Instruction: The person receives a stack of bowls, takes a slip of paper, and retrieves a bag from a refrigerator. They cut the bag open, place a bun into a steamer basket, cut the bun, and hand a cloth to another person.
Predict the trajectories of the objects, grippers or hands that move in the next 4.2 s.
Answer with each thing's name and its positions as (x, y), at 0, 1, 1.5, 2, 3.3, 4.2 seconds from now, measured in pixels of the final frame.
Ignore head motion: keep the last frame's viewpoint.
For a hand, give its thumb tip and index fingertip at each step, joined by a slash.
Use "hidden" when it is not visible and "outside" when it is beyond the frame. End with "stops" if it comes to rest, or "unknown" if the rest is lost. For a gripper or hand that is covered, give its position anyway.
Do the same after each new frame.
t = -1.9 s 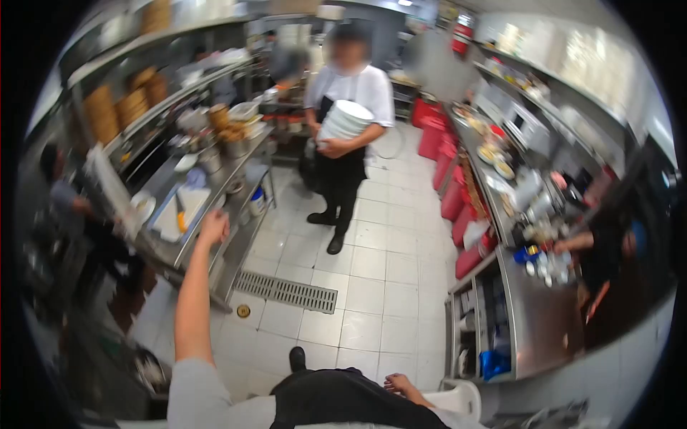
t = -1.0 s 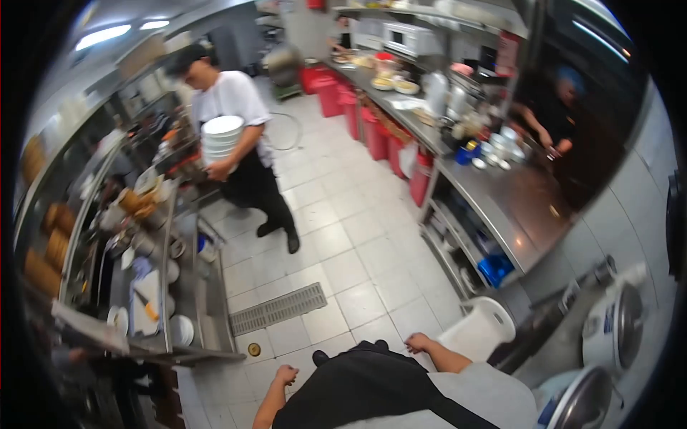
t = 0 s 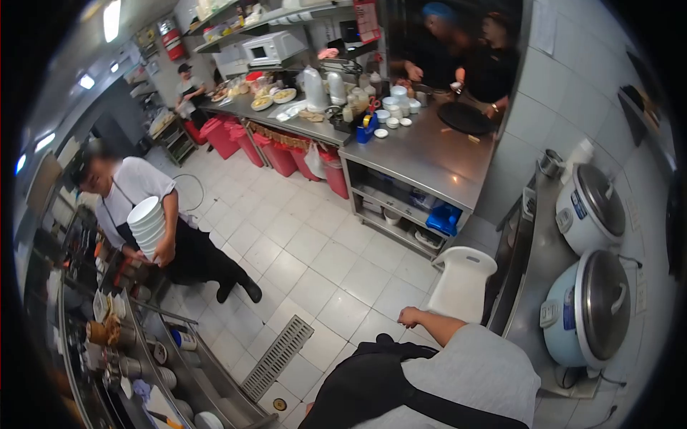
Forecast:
left hand: (325, 393)/(323, 395) (342, 394)/(338, 396) (349, 402)/(351, 406) (352, 418)/(358, 422) (354, 401)/(359, 404) (361, 408)/(369, 410)
right hand: (397, 323)/(402, 323) (416, 314)/(418, 315) (390, 319)/(392, 318) (397, 321)/(400, 320) (398, 300)/(401, 298) (401, 316)/(376, 322)

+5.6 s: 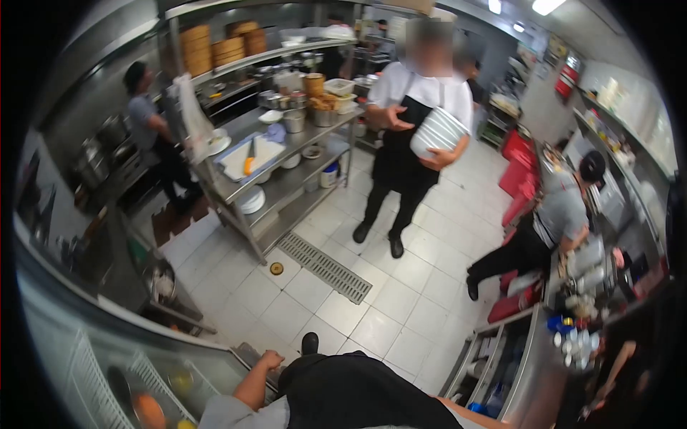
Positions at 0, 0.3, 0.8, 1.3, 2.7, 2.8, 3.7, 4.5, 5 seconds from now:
knotted white cloth: (193, 116) (193, 116) (193, 116) (193, 116) (194, 115) (193, 118) (153, 105) (174, 111) (174, 110)
left hand: (283, 354)/(280, 359) (289, 354)/(282, 357) (271, 341)/(266, 342) (250, 333)/(247, 333) (197, 114)/(204, 113) (201, 116)/(205, 119) (146, 110)/(153, 93) (178, 132)/(179, 121) (183, 131)/(182, 121)
right hand: (405, 410)/(390, 398) (382, 343)/(379, 316) (277, 279)/(229, 246) (200, 167)/(164, 149) (191, 152)/(197, 157) (194, 158)/(199, 164) (284, 317)/(285, 320) (275, 312)/(277, 314) (277, 309)/(279, 313)

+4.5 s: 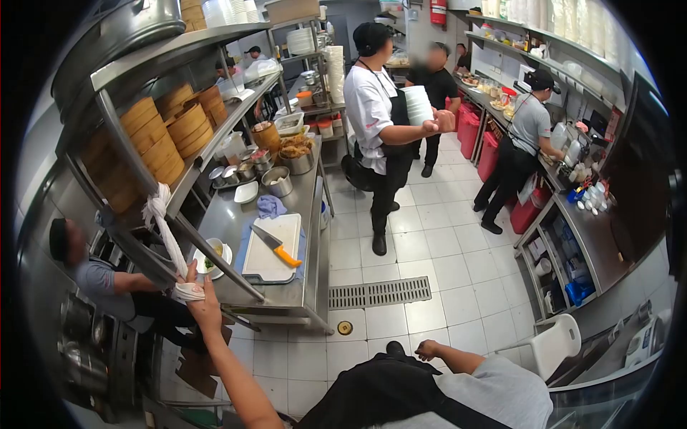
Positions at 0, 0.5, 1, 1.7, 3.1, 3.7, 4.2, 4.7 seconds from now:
knotted white cloth: (175, 252) (180, 249) (181, 248) (176, 249) (171, 244) (187, 271) (209, 278) (209, 278)
left hand: (207, 276)/(195, 261) (216, 270)/(205, 257) (215, 271)/(207, 260) (213, 273)/(204, 260) (209, 248)/(202, 247) (202, 241)/(194, 252) (325, 230)/(321, 229) (407, 129)/(407, 130)
right hand: (417, 354)/(417, 354) (418, 350)/(420, 352) (417, 347)/(421, 352) (415, 346)/(419, 349) (418, 132)/(425, 119) (417, 95)/(422, 81) (406, 91)/(404, 84) (404, 84)/(404, 81)

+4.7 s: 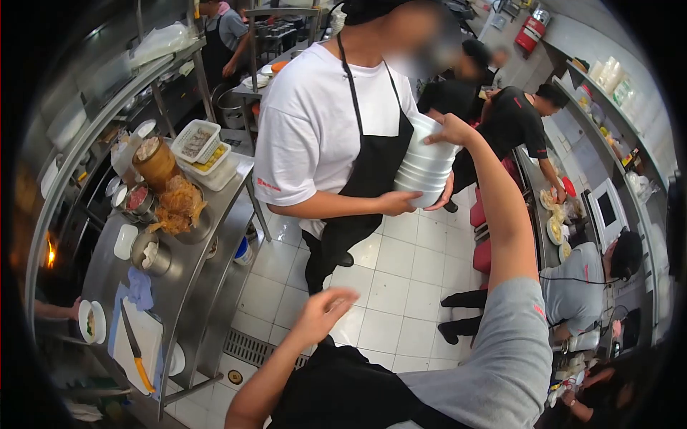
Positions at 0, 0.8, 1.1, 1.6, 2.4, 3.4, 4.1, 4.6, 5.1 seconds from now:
small stack of white bowls: (432, 142) (446, 148) (457, 141) (306, 355) (243, 373) (192, 326) stops
left hand: (349, 301)/(353, 294) (428, 118)/(427, 136) (385, 139)/(408, 156) (246, 352)/(295, 330) (212, 379)/(231, 361) (183, 336)/(181, 337) (180, 340)/(181, 341) (222, 361)/(218, 352) (147, 284)/(137, 273)
right hand: (428, 141)/(433, 131) (446, 148)/(451, 136) (452, 178)/(463, 160) (345, 386)/(345, 383) (270, 373)/(258, 347) (208, 338)/(201, 308) (203, 327)/(203, 306) (396, 365)/(400, 359) (330, 339)/(333, 334)

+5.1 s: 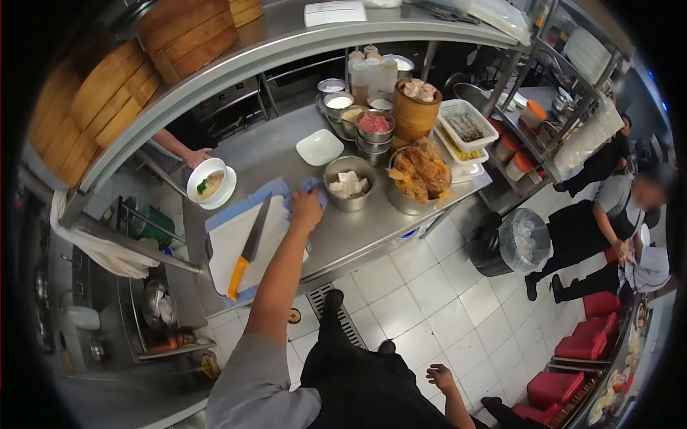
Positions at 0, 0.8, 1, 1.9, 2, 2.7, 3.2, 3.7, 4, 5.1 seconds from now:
knotted white cloth: (102, 250) (102, 250) (102, 250) (102, 250) (102, 250) (102, 250) (102, 250) (102, 250) (102, 250) (86, 192)
crumpled light blue cloth: (312, 192) (281, 154) (276, 149) (326, 226) (341, 254) (323, 229) stops
left hand: (318, 205)/(315, 187) (258, 155)/(262, 144) (279, 157)/(284, 146) (316, 239)/(323, 238) (327, 254)/(333, 253) (347, 330)/(359, 321) (293, 359)/(294, 353) (284, 385)/(284, 378) (275, 397)/(278, 392) (69, 216)/(59, 205)
right hand: (429, 370)/(431, 366) (384, 361)/(388, 361) (379, 367)/(382, 368) outside (383, 423)/(382, 423) (324, 426)/(323, 427) outside outside outside (235, 425)/(242, 427)

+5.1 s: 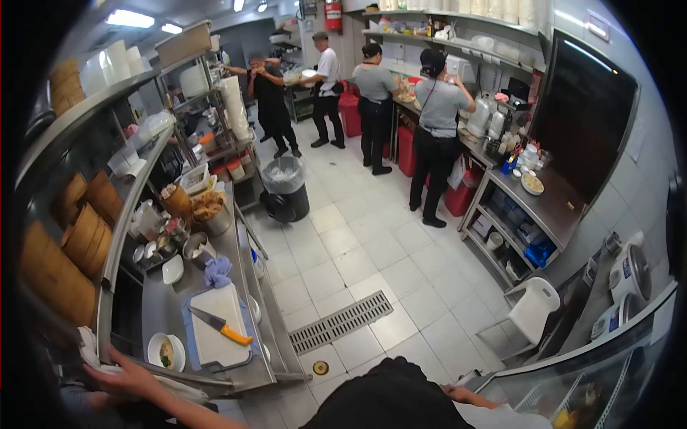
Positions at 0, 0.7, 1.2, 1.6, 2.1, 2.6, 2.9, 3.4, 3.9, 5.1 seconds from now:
knotted white cloth: (99, 359) (154, 409) (128, 379) (138, 389) (135, 411) (144, 397) (151, 386) (97, 404) (129, 369) (112, 369)
left hand: (99, 346)/(83, 358) outside (141, 392)/(126, 382) (182, 413)/(130, 386) outside/(121, 419) (179, 427)/(196, 428) (183, 402)/(194, 393) unknown
right hand: (440, 400)/(442, 395) (435, 373)/(438, 369) (369, 347)/(369, 334) (451, 389)/(457, 382) (446, 381)/(448, 375) (462, 369)/(464, 366) (460, 359)/(462, 361) (458, 355)/(459, 355) (451, 353)/(453, 352) (446, 356)/(448, 355)

